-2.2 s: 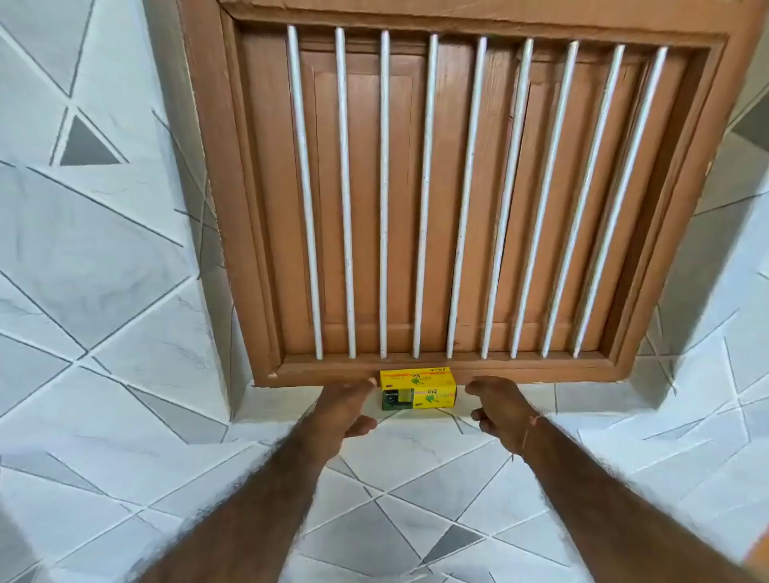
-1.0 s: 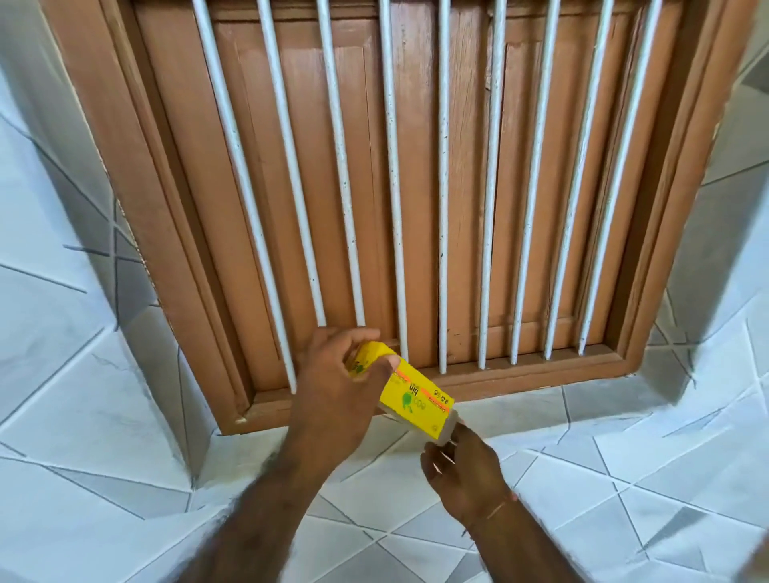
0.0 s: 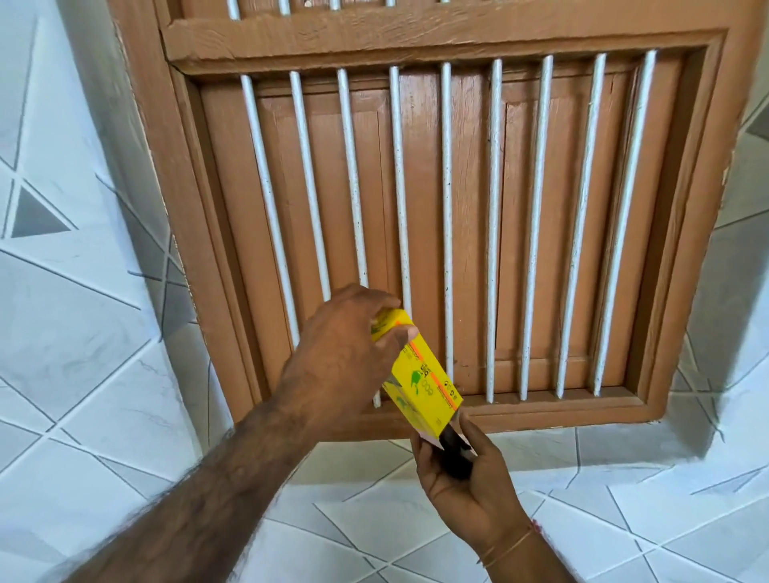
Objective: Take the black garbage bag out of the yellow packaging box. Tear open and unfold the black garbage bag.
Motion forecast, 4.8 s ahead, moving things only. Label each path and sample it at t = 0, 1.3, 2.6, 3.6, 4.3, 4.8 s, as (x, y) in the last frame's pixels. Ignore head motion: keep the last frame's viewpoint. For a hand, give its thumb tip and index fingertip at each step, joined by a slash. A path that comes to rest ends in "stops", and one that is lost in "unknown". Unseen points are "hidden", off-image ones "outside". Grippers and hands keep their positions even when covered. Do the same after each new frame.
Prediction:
yellow packaging box: (416, 379) (292, 451) stops
roll of black garbage bags: (454, 453) (447, 449) (476, 469) (491, 466) (494, 461) (488, 483)
black garbage bag: hidden hidden (383, 491) (376, 478) (405, 514) (391, 509)
left hand: (416, 320)/(404, 294) (410, 429)/(426, 441) (393, 453)/(388, 466) (319, 450)/(302, 469) (429, 444)/(420, 466) (405, 449)/(389, 462)
right hand: (450, 414)/(421, 413) (424, 452)/(411, 445) (446, 456)/(437, 445) (449, 449)/(454, 447) (458, 433)/(450, 435) (440, 452)/(439, 450)

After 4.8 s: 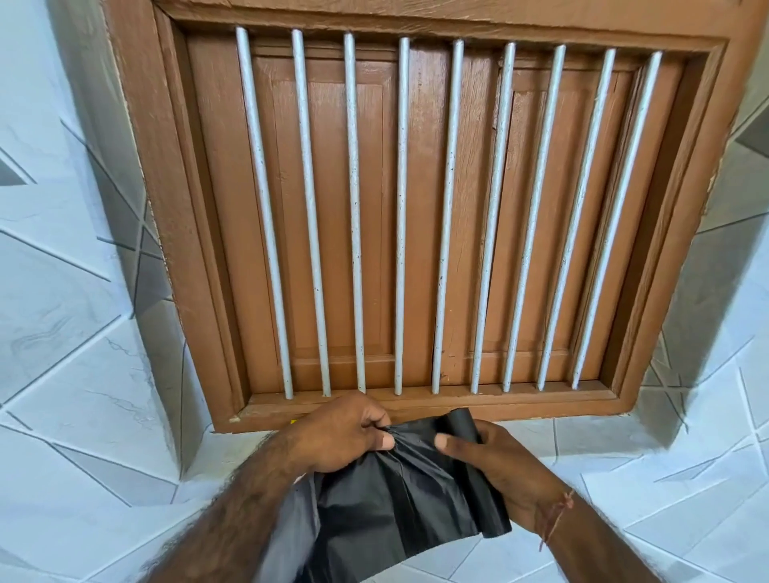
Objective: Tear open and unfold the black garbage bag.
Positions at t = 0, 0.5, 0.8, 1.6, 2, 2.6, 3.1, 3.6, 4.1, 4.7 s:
roll of black garbage bags: (479, 472) (480, 461) (473, 458) (470, 443) (451, 406) (437, 440) (429, 438) (428, 434) (458, 408) (485, 417)
black garbage bag: (382, 499) (380, 489) (411, 490) (437, 499) (426, 486) (379, 493) (412, 516) (403, 519) (407, 494) (393, 550)
left hand: (398, 438)/(381, 451) (373, 440)/(358, 452) (399, 445)/(389, 456) (428, 415)/(411, 441) (406, 409)/(407, 440) (392, 407)/(392, 423) (396, 412)/(390, 433) (398, 401)/(384, 432) (371, 395)/(373, 420) (307, 456)/(319, 473)
right hand: (433, 442)/(430, 439) (438, 416)/(437, 422) (431, 404)/(423, 418) (433, 395)/(434, 404) (417, 389)/(420, 403) (401, 391)/(395, 400) (395, 396)/(389, 401) (393, 390)/(393, 393) (444, 356)/(447, 364) (496, 374)/(494, 380)

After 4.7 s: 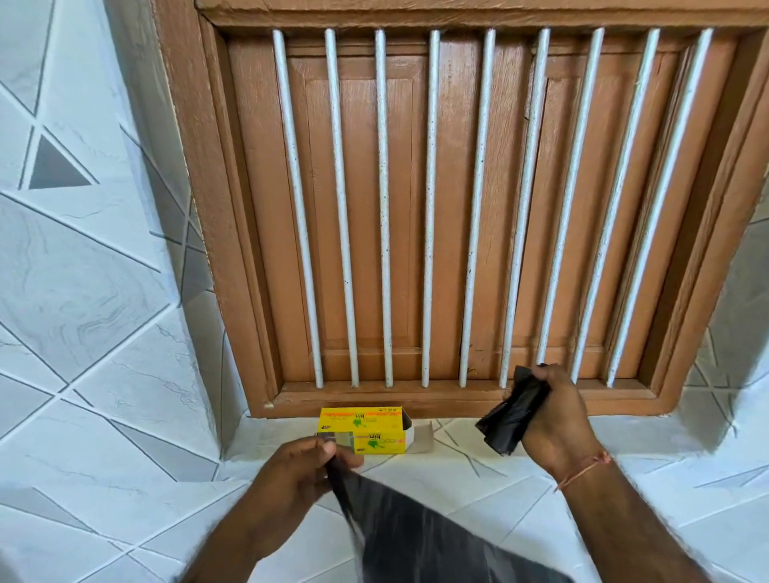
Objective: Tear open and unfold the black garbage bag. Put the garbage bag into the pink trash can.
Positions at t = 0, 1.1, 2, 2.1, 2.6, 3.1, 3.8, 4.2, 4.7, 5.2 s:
yellow packaging box: (362, 430) (403, 422) (409, 405) (410, 404) (405, 402) (422, 416) (428, 425) stops
roll of black garbage bags: (513, 411) (444, 394) hidden hidden hidden hidden hidden hidden hidden hidden
black garbage bag: (421, 535) (403, 511) (370, 518) (371, 518) (371, 501) (383, 524) (350, 461) (298, 522) outside outside
left hand: (337, 440)/(348, 458) (416, 436)/(404, 372) (431, 430)/(412, 385) (435, 427)/(417, 378) (386, 423)/(380, 397) (383, 415)/(371, 395) (305, 334)/(318, 332) (189, 285)/(199, 287) outside outside
right hand: (526, 368)/(523, 374) (425, 378)/(453, 370) (414, 401)/(420, 397) (417, 400)/(423, 393) (454, 385)/(452, 387) (456, 415)/(460, 408) (347, 544)/(349, 526) outside outside outside

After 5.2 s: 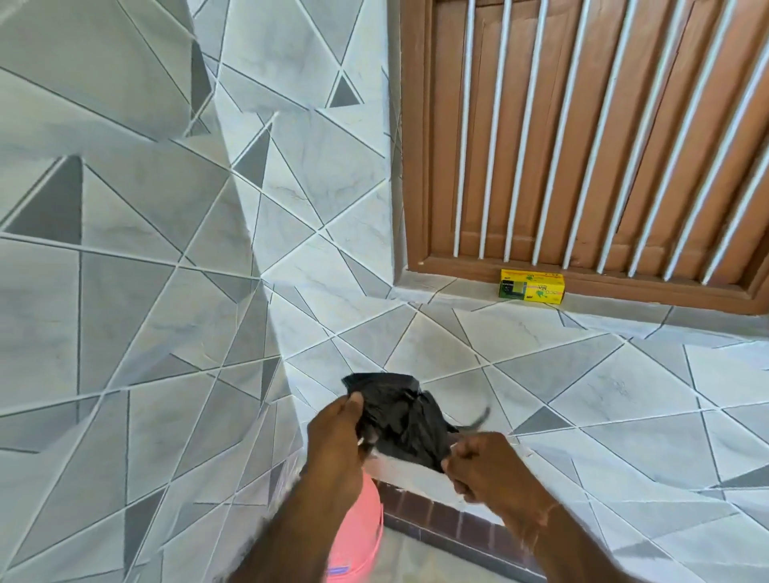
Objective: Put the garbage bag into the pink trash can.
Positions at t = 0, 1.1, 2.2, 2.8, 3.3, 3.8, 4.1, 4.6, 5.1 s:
black garbage bag: (402, 418) (287, 446) (322, 434) (327, 458) (297, 303) (320, 509) (321, 501) (354, 521) (298, 473)
left hand: (362, 398)/(375, 400) (235, 405)/(251, 388) (209, 422)/(228, 399) (223, 441)/(215, 434) (143, 340)/(139, 311) (198, 471)/(205, 451) (201, 455)/(209, 426) (252, 515)/(250, 471) (199, 465)/(197, 429)
right hand: (448, 469)/(454, 478) (343, 387)/(354, 348) (406, 401)/(426, 395) (443, 442)/(444, 437) (443, 322)/(454, 313) (432, 435)/(443, 436) (421, 429)/(434, 423) (419, 487)/(429, 484) (378, 428)/(384, 422)

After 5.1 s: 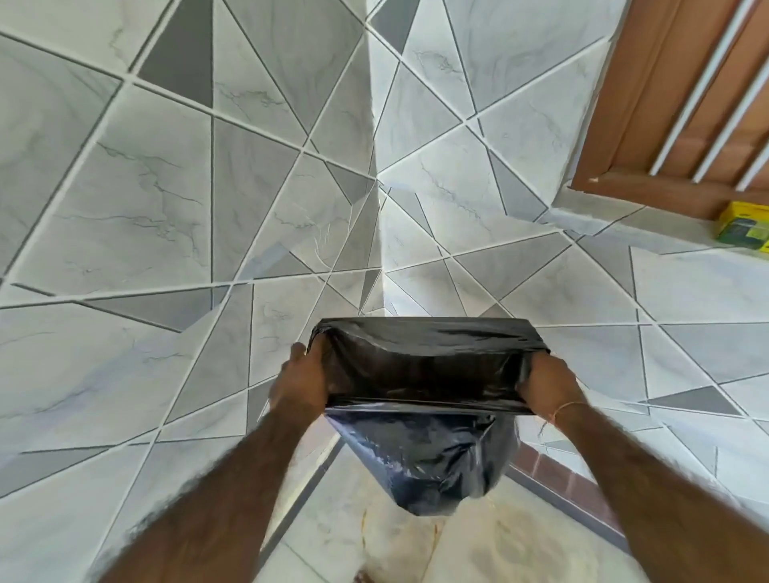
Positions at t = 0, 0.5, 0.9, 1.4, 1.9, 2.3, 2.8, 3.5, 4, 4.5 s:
black garbage bag: (427, 406) (390, 340) (377, 339) (382, 365) (419, 371) (426, 391) (416, 396) (417, 426) (423, 456) (420, 432)
left hand: (325, 375)/(323, 338) (311, 326)/(307, 303) (305, 333)/(311, 296) (338, 351)/(345, 339) (385, 367)/(389, 345) (388, 387)/(394, 363) (395, 404)/(393, 383) (383, 431)/(383, 407) (377, 463)/(370, 447) (373, 430)/(366, 424)
right hand: (523, 379)/(527, 372) (488, 342)/(493, 346) (450, 345)/(456, 341) (431, 351)/(439, 309) (456, 374)/(462, 342) (456, 392)/(463, 364) (437, 398)/(441, 370) (441, 424)/(449, 413) (458, 460)/(470, 443) (477, 420)/(470, 409)

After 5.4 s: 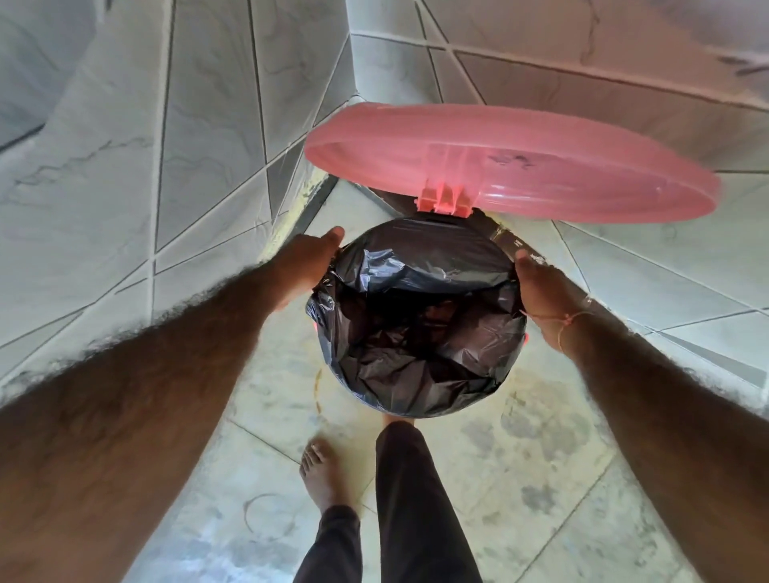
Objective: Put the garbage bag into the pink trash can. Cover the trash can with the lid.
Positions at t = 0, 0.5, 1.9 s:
black garbage bag: (421, 316) (420, 315) (351, 426)
left hand: (348, 226)/(335, 268) (309, 296)/(310, 298) (308, 267)/(322, 285)
right hand: (515, 249)/(504, 288) (529, 316)/(531, 321) (610, 316)/(559, 321)

